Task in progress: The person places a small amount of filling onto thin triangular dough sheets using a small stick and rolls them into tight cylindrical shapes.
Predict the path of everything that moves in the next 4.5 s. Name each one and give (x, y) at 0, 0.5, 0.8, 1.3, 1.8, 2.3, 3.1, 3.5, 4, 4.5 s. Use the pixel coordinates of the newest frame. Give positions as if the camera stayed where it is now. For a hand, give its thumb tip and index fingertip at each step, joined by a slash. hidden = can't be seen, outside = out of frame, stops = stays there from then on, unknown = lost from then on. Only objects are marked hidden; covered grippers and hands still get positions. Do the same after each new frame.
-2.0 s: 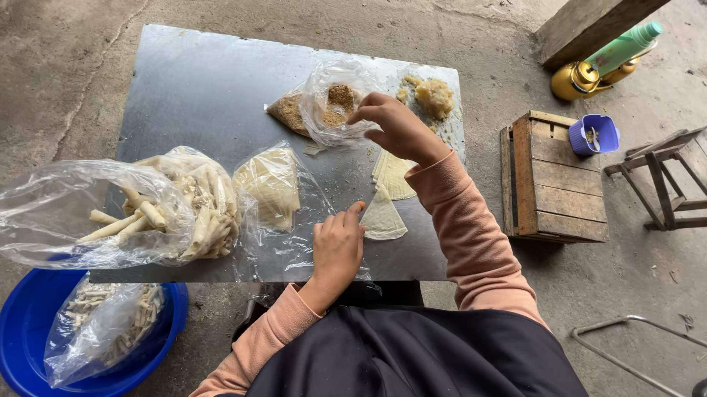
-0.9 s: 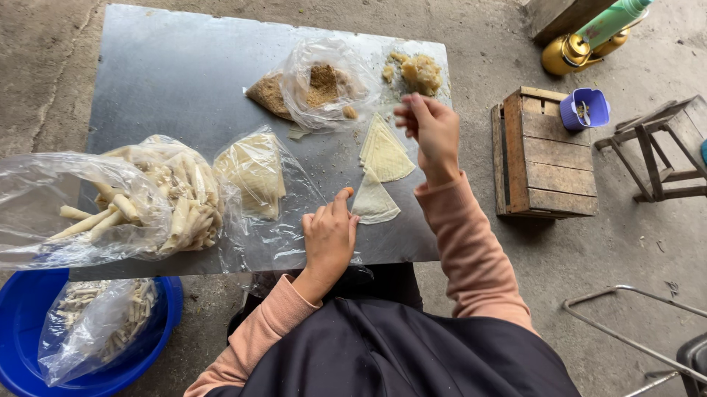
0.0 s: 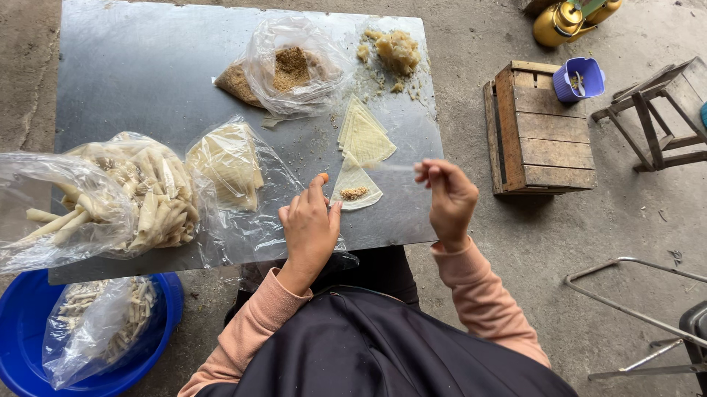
small clear plastic spoon stick: (387, 168) (308, 80) hidden hidden hidden hidden hidden hidden hidden hidden
thin triangular dough sheet: (355, 187) (355, 187) (355, 187) (361, 190) (355, 177) (355, 176) (355, 175) (353, 169) (353, 176) (351, 185)
left hand: (340, 204)/(323, 176) (337, 202)/(323, 172) (332, 204)/(319, 175) (352, 196)/(349, 172) (357, 205)/(358, 182) (351, 186)/(352, 169) (351, 187)/(352, 168) (346, 175)/(340, 155) (351, 184)/(345, 161) (349, 189)/(329, 158)
right hand: (429, 168)/(422, 163) (312, 118)/(312, 63) (378, 175)/(387, 168) (372, 198)/(379, 195) (363, 203)/(357, 191) (360, 189)/(359, 184) (363, 187)/(366, 180) (359, 178)/(364, 173) (361, 182)/(365, 177) (356, 186)/(367, 171)

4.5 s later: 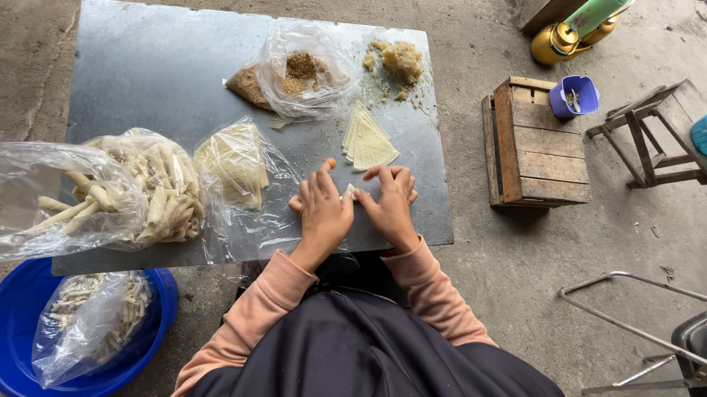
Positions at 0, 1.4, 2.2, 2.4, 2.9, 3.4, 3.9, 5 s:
small clear plastic spoon stick: hidden hidden (304, 80) (309, 84) (330, 83) (366, 169) (363, 198) hidden
left hand: (349, 197)/(331, 166) (199, 189)/(168, 183) (333, 203)/(323, 176) (333, 202)/(322, 177) (329, 203)/(320, 178) (325, 202)/(314, 177) (329, 204)/(319, 179) (341, 203)/(333, 178)
right hand: (356, 194)/(367, 179) (338, 179)/(342, 159) (310, 84)/(308, 78) (324, 81)/(320, 76) (350, 74)/(343, 73) (398, 161)/(389, 160) (390, 196)/(385, 191) (370, 184)/(379, 176)

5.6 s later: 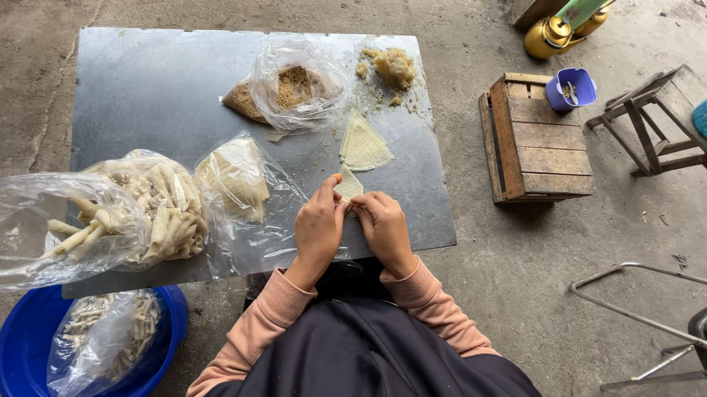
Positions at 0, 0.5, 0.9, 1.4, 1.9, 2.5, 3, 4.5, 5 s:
thin triangular dough sheet: hidden hidden hidden hidden hidden hidden hidden (373, 144) (337, 183)
left hand: (346, 202)/(338, 177) (344, 216)/(350, 190) (344, 203)/(347, 187) (349, 189)/(340, 170) (346, 193)/(341, 179) (343, 184)/(339, 171) (341, 186)/(339, 175) (221, 180)/(184, 172) (112, 211)/(53, 214)
right hand: (356, 207)/(356, 200) (361, 214)/(349, 203) (358, 207)/(354, 204) (352, 192)/(361, 180) (351, 191)/(357, 188) (353, 187)/(359, 181) (354, 186)/(359, 181) (373, 159)/(373, 157) (337, 196)/(332, 189)

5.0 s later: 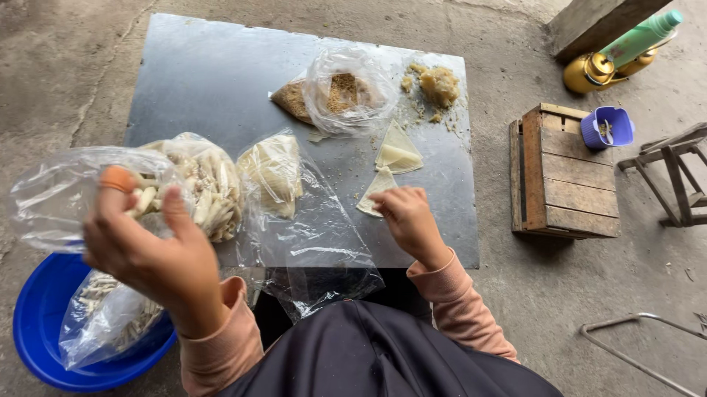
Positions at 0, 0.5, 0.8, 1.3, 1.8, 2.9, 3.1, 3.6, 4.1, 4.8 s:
small clear plastic spoon stick: hidden (364, 110) (360, 90) (386, 103) (413, 198) (387, 97) hidden hidden hidden hidden
thin triangular dough sheet: (378, 193) (389, 201) (389, 201) (389, 201) (389, 201) (389, 201) (389, 201) (390, 201) (386, 195) (385, 194)
left hand: (178, 188)/(132, 183) (380, 210)/(373, 179) (370, 204)/(373, 180) (373, 206)/(367, 186) (371, 212)/(363, 189) (373, 200)/(371, 183) (375, 202)/(371, 183) (381, 206)/(379, 183) (380, 208)/(379, 183) (374, 209)/(383, 196)
right hand: (377, 206)/(373, 199) (370, 112)/(374, 102) (372, 94)/(370, 86) (405, 105)/(404, 95) (442, 204)/(439, 195) (402, 113)/(410, 102) (401, 137)/(413, 119) (408, 217)/(413, 215) (386, 215)/(388, 207) (387, 216)/(384, 208)

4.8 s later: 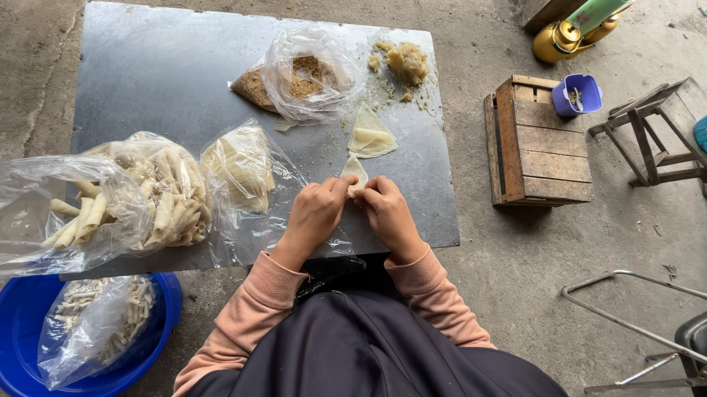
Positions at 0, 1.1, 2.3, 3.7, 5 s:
thin triangular dough sheet: (355, 178) (356, 170) (358, 181) (17, 185) hidden
thin triangular dough sheet: (370, 135) (370, 135) (370, 135) (363, 131) (348, 176)
left hand: (345, 195)/(353, 180) (348, 180)/(351, 166) (353, 182)/(355, 164) (55, 220)/(43, 217) (344, 185)/(331, 155)
right hand: (359, 200)/(355, 193) (361, 184)/(364, 178) (364, 183)/(365, 177) (363, 150)/(363, 147) (330, 60)/(329, 53)

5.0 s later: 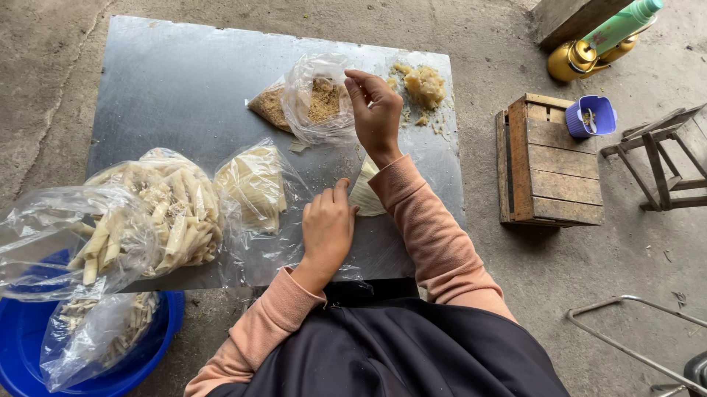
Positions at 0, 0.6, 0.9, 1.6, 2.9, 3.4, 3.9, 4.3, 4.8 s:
small clear plastic spoon stick: (340, 89) (341, 95) (344, 94) (393, 157) (355, 101) hidden hidden hidden hidden
left hand: (356, 206)/(345, 176) (350, 202)/(345, 178) (343, 209)/(330, 181) (336, 212)/(327, 186) (345, 211)/(339, 187) (351, 214)/(347, 186) (354, 216)/(350, 186) (351, 226)/(353, 194) (350, 222)/(354, 198)
right hand: (347, 81)/(346, 74) (363, 85)/(358, 83) (367, 83)/(362, 83) (431, 151)/(425, 148) (380, 112)/(385, 98) (381, 214)/(389, 208) (364, 218)/(366, 206) (362, 220)/(356, 210) (361, 220)/(355, 211)

